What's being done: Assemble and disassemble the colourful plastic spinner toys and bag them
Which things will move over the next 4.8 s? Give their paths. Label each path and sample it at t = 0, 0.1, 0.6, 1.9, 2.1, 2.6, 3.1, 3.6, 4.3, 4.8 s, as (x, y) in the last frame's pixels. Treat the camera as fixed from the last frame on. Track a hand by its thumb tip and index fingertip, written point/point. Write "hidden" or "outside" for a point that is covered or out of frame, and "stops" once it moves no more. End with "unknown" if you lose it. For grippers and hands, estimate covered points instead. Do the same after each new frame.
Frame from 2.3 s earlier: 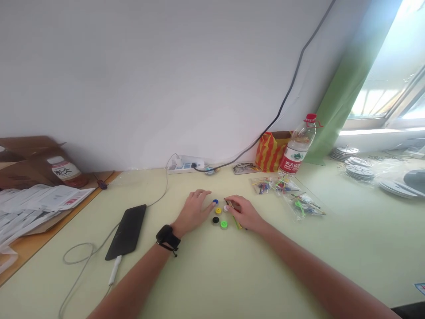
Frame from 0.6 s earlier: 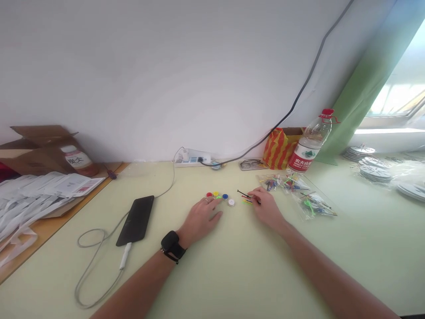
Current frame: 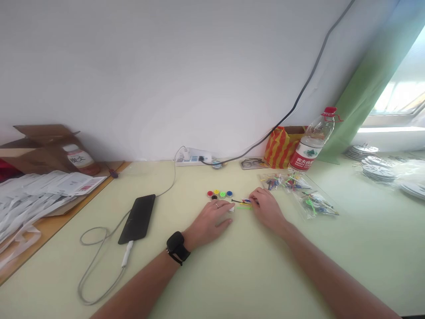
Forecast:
white spinner disc: (231, 209) (230, 211) (226, 212) (229, 208) (229, 209) (227, 209) (227, 208) (228, 211) (228, 203) (224, 201)
red spinner arrow: (248, 200) (248, 199) hidden (261, 198) (261, 198) (261, 198) (261, 198) (261, 198) (261, 198) hidden
blue spinner arrow: (248, 202) (248, 201) hidden (267, 206) stops
left hand: (231, 220)/(237, 208) (229, 217)/(236, 210) (228, 215)/(230, 214) (233, 215)/(233, 205) (233, 214)/(234, 208) (231, 213)/(231, 209) (232, 213)/(230, 208) (232, 215)/(231, 213) (228, 208)/(227, 203) (222, 200)/(223, 198)
right hand: (252, 199)/(250, 202) (253, 198)/(251, 202) (250, 195)/(246, 197) (233, 212)/(233, 202) (233, 212)/(233, 204) (234, 211)/(234, 209) (235, 208)/(237, 210) (236, 208)/(236, 209) (241, 201)/(236, 192) (249, 190)/(249, 212)

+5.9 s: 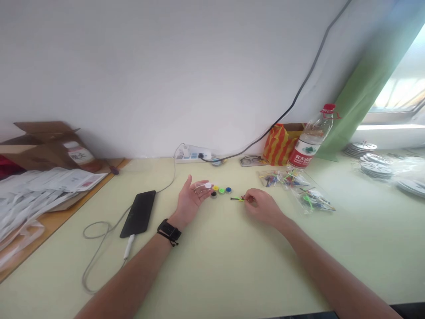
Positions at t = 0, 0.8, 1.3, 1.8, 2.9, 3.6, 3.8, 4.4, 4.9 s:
white spinner disc: (208, 185) (201, 195) (199, 198) stops
green spinner disc: (222, 191) (222, 191) (222, 191) (222, 191) (222, 191) (229, 210) (228, 207) stops
white spinner arrow: (207, 185) (201, 193) (198, 199) stops
green spinner arrow: (239, 198) (245, 194) hidden hidden hidden (236, 209) (239, 200) (223, 208) (229, 207)
left hand: (193, 175)/(208, 182) (209, 193)/(207, 196) (222, 207)/(223, 207) (222, 207)/(221, 205) (224, 209)/(227, 201) (231, 214)/(232, 210) stops
right hand: (250, 204)/(248, 204) (251, 196)/(247, 194) (249, 194)/(246, 194) (249, 193)/(246, 192) (241, 203)/(229, 198) (246, 205)/(249, 211) (246, 201)/(247, 205) (235, 209)/(237, 210) (234, 207)/(234, 204)

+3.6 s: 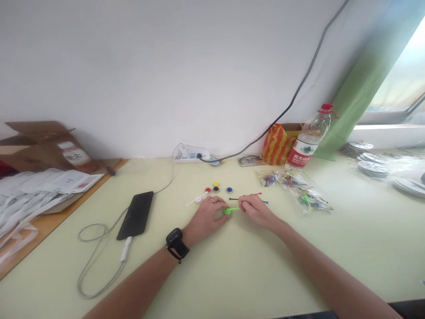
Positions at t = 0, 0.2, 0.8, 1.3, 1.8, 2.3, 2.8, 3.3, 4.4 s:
green spinner disc: (228, 211) (226, 208) (227, 207) (228, 207) (230, 208) (227, 202) (225, 200) (221, 194) (226, 204)
green spinner arrow: (235, 209) (238, 200) (222, 209) (228, 208) (225, 215) (226, 208) (226, 202) (221, 195) (226, 204)
black spinner arrow: (235, 199) (235, 199) (235, 199) (235, 199) (235, 199) (235, 199) (235, 199) (235, 199) (245, 195)
left hand: (230, 215)/(231, 210) (229, 213)/(229, 210) (232, 212)/(230, 209) (231, 214)/(228, 210) (230, 211)/(229, 210) (224, 204)/(225, 199) (223, 202)/(224, 197) (219, 194)/(220, 191) (215, 190)/(225, 200)
right hand: (245, 205)/(248, 212) (245, 201)/(246, 205) (234, 210)/(236, 211) (233, 207)/(233, 204) (232, 205)/(232, 203) (235, 202)/(232, 185) (239, 195)/(246, 213) (245, 192)/(245, 197) (246, 199)/(243, 195)

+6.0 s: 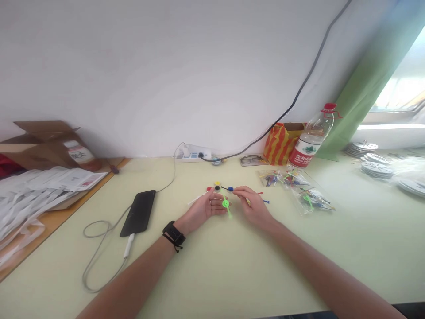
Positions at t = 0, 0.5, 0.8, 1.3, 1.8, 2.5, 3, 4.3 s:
green spinner disc: (226, 204) (227, 208) (227, 211) (214, 205) hidden hidden (201, 201) hidden
black spinner disc: (217, 187) (217, 187) (217, 187) (220, 190) (231, 202) (225, 203) (227, 207) (228, 206)
green spinner arrow: (227, 206) (226, 210) (230, 209) (216, 208) hidden hidden (200, 201) hidden
black spinner arrow: (232, 191) (226, 189) (226, 189) (230, 193) (239, 200) (235, 202) (236, 200) (226, 208)
left hand: (216, 188)/(227, 200) (231, 210)/(230, 209) (230, 214)/(230, 218) (208, 204)/(217, 205) (216, 205)/(209, 215) (213, 199)/(209, 208) (227, 212)/(227, 207) (233, 211)/(231, 208)
right hand: (242, 197)/(232, 196) (239, 202)/(226, 194) (236, 203)/(224, 194) (239, 202)/(229, 199) (248, 200)/(247, 207) (239, 201)/(243, 211) (243, 199)/(244, 207) (232, 209)/(232, 205)

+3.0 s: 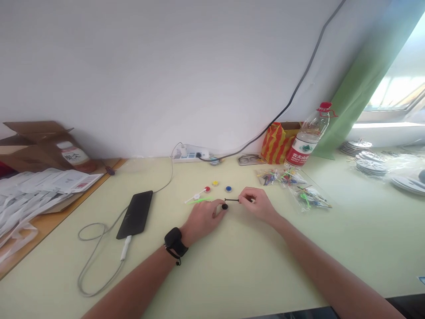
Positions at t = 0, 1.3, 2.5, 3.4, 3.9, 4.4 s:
black spinner arrow: (233, 200) (223, 208) (226, 204) stops
left hand: (224, 212)/(225, 207) (231, 211)/(229, 207) (224, 202)/(224, 199) stops
right hand: (240, 199)/(242, 206) (230, 209)/(229, 205) (235, 199)/(231, 196) (232, 205)/(227, 197) (234, 208)/(229, 188) (233, 201)/(244, 210)

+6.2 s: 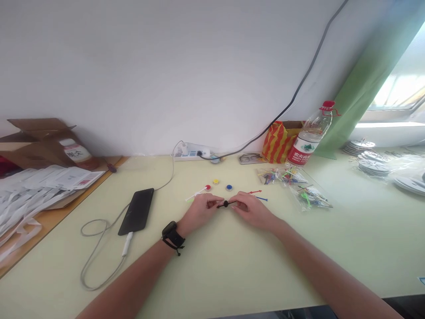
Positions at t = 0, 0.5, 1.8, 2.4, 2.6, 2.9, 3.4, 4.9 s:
red spinner disc: (208, 187) (208, 187) (208, 187) (208, 187) (208, 187) (208, 187) (209, 188) (220, 194)
red spinner arrow: (254, 191) (254, 191) (254, 191) (252, 192) (252, 192) (252, 191) (255, 184) (243, 187)
blue spinner arrow: (261, 198) (261, 198) (261, 198) (261, 198) (261, 198) (261, 198) (252, 191) hidden
left hand: (223, 205)/(227, 204) (227, 213)/(229, 211) (212, 193)/(213, 193) (204, 191)/(204, 194) (207, 193)/(206, 198) (206, 193)/(206, 198) (208, 190)/(210, 189) (229, 210)/(223, 198)
right hand: (234, 207)/(229, 206) (230, 210)/(228, 210) (239, 194)/(249, 220) (256, 193)/(253, 193) (258, 193)/(256, 195) (257, 191)/(255, 193) (260, 187)/(259, 189) (249, 188)/(246, 191)

